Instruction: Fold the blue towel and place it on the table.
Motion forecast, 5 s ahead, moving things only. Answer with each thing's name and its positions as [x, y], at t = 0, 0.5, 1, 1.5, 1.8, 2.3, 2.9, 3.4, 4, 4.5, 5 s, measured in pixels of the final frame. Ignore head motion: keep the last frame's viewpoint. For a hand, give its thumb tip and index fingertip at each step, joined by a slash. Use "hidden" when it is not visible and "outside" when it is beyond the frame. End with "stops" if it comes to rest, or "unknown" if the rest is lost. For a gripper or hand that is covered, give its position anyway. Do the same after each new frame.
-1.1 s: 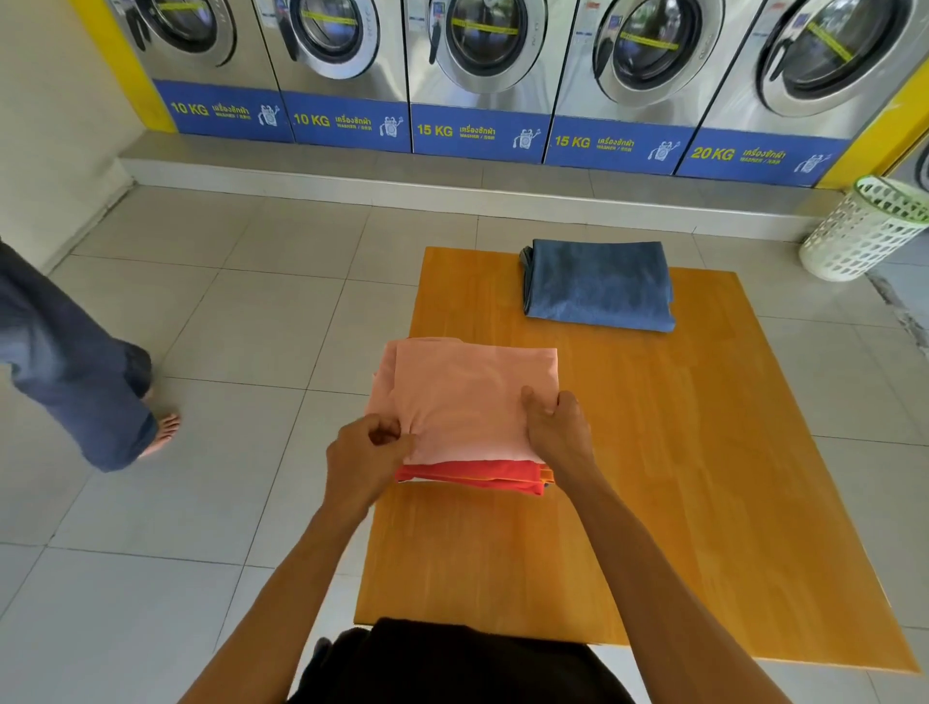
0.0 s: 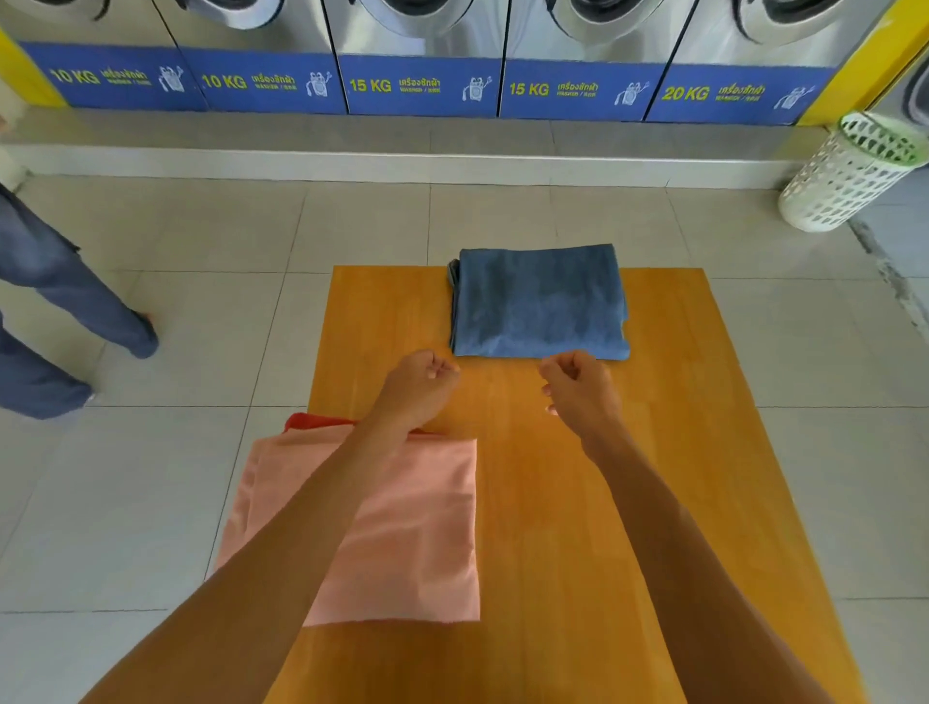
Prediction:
pink towel: [370, 525] [370, 525] [370, 525] [370, 525] [370, 525] [370, 525] [370, 525] [365, 515] [354, 512] [359, 509] [361, 502]
blue towel: [539, 302] [542, 301] [462, 332] [381, 373] [388, 370] [373, 371] stops
left hand: [457, 369]/[458, 366] [503, 285]/[480, 305] [419, 302]/[405, 318] [315, 360]/[303, 372] [307, 374]/[298, 385] [339, 477]/[343, 444] [372, 452]/[376, 419] [447, 410]/[438, 436] [283, 481]/[267, 448] [259, 451]/[268, 455] [267, 433]/[252, 424]
right hand: [542, 360]/[545, 375] [596, 280]/[604, 304] [518, 306]/[519, 326] [445, 358]/[454, 362] [453, 365]/[462, 376] [398, 468]/[399, 438] [461, 540]/[490, 531] [453, 550]/[463, 597] [293, 572]/[340, 486] [289, 540]/[309, 473] [304, 527]/[334, 464]

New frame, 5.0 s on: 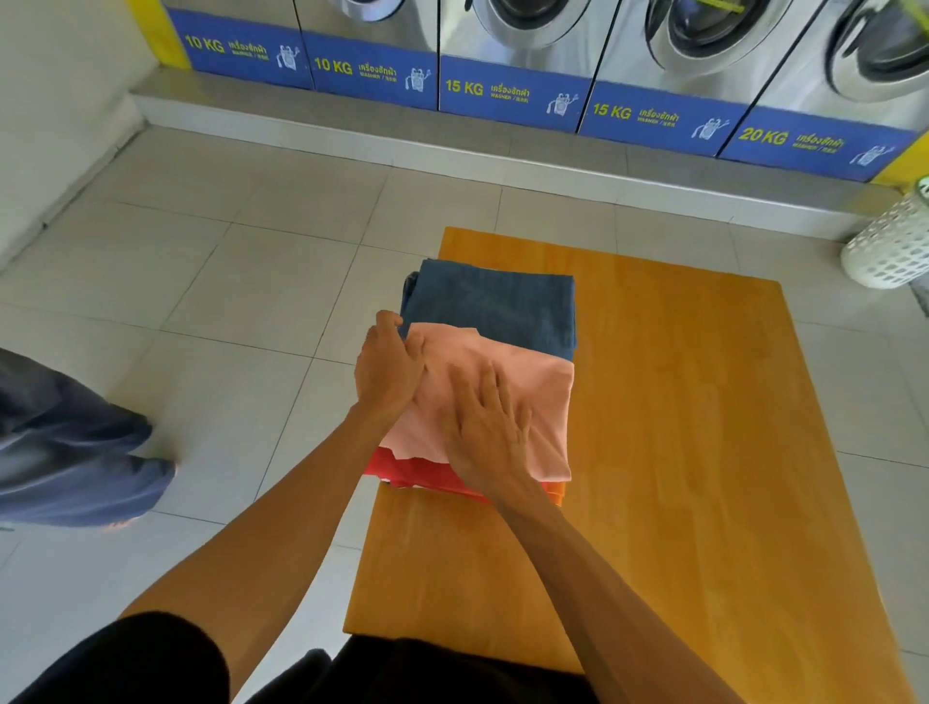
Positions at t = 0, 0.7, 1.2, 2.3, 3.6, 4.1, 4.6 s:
left hand: [416, 331]/[401, 324] [381, 400]/[378, 410] [418, 360]/[411, 374] [467, 384]/[441, 345] [432, 371]/[417, 334] [443, 394]/[418, 348] [444, 384]/[431, 344]
right hand: [446, 404]/[465, 366] [570, 427]/[555, 455] [561, 397]/[556, 421] [461, 399]/[478, 364] [499, 392]/[522, 361] [502, 397]/[527, 365] [524, 411]/[545, 381]

